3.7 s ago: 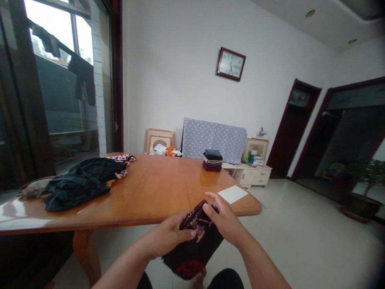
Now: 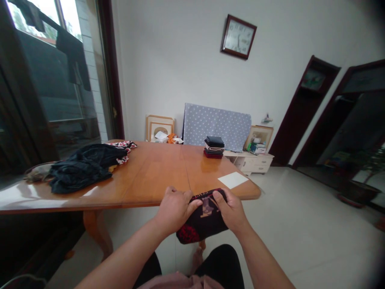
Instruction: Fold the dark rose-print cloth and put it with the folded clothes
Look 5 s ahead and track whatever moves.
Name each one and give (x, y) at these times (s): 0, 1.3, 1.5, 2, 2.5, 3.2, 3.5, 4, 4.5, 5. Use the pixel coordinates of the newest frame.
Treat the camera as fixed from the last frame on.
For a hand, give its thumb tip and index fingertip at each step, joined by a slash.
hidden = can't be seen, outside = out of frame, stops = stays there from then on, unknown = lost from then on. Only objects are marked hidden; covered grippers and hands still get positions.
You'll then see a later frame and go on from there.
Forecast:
dark rose-print cloth: (203, 217) (191, 204) (188, 195) (186, 193) (182, 190) (185, 200) (189, 205) (189, 206) (185, 207) (182, 208)
left hand: (202, 202)/(191, 205) (185, 182)/(188, 189) (179, 178)/(184, 185) (176, 178)/(183, 184) (169, 177)/(177, 180) (170, 185)/(175, 184) (172, 191)/(177, 192) (172, 194)/(175, 194) (173, 194)/(174, 196) (171, 193)/(172, 195)
right hand: (216, 193)/(214, 196) (225, 185)/(205, 190) (203, 197)/(191, 196) (185, 208)/(189, 199) (184, 207)/(183, 204) (196, 212)/(189, 193) (203, 205)/(196, 192) (207, 206)/(203, 195) (207, 216)/(209, 205) (206, 217)/(206, 208)

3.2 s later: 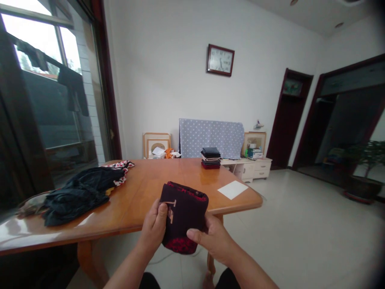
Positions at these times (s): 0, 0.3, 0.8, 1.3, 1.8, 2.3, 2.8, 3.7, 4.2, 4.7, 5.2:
dark rose-print cloth: (183, 218) (187, 222) (188, 224) (184, 226) (181, 226) (183, 227) (195, 239) (189, 227) (197, 212) (206, 210) (203, 209)
left hand: (167, 203)/(173, 202) (170, 210)/(176, 210) (171, 213)/(174, 213) (171, 213)/(172, 214) (169, 212)/(171, 214) (172, 215)/(172, 217) (195, 233)/(187, 223) (189, 225)/(184, 221) (192, 223)/(196, 213) (186, 219)/(188, 207) (172, 202)/(192, 203)
right hand: (193, 230)/(187, 210) (200, 221)/(194, 208) (205, 222)/(201, 211) (206, 233)/(207, 221) (206, 234)/(205, 224) (205, 232)/(206, 206) (206, 240)/(203, 206) (216, 214)/(216, 209) (197, 212)/(190, 214) (214, 212)/(212, 208) (212, 211)/(210, 206)

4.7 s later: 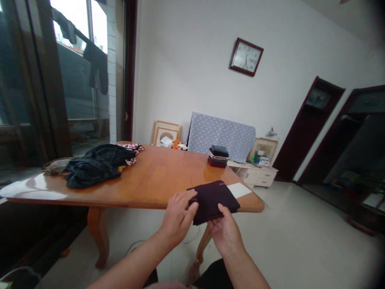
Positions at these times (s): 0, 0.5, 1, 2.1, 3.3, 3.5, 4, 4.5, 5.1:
dark rose-print cloth: (212, 201) (210, 200) (208, 197) (225, 178) (220, 166) stops
left hand: (194, 205)/(197, 195) (182, 187)/(200, 193) (200, 196)/(199, 192) (197, 175)/(196, 173) (199, 178)/(197, 175) stops
right hand: (219, 205)/(217, 201) (218, 203)/(216, 199) (210, 202)/(212, 197) (225, 181)/(228, 180) (223, 166)/(225, 167) (223, 167)/(225, 168) (223, 167)/(225, 168) (223, 168)/(226, 169) (216, 168)/(222, 165)

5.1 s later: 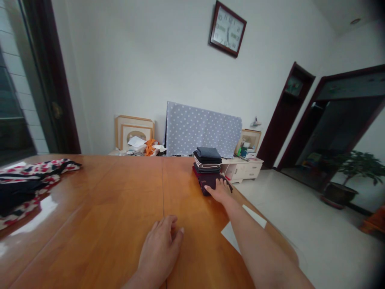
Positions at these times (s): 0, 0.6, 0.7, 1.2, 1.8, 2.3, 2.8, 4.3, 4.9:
left hand: (179, 231)/(176, 223) (179, 231)/(177, 224) (179, 230)/(177, 224) (179, 230)/(177, 224) (179, 229)/(177, 224) (173, 220)/(174, 224) stops
right hand: (206, 187)/(215, 179) (204, 186)/(208, 177) (203, 187)/(204, 180) (207, 181)/(209, 176) (210, 180)/(216, 176) (184, 188)/(177, 191) (185, 193)/(183, 196) (198, 194)/(202, 186) (186, 197)/(186, 199)

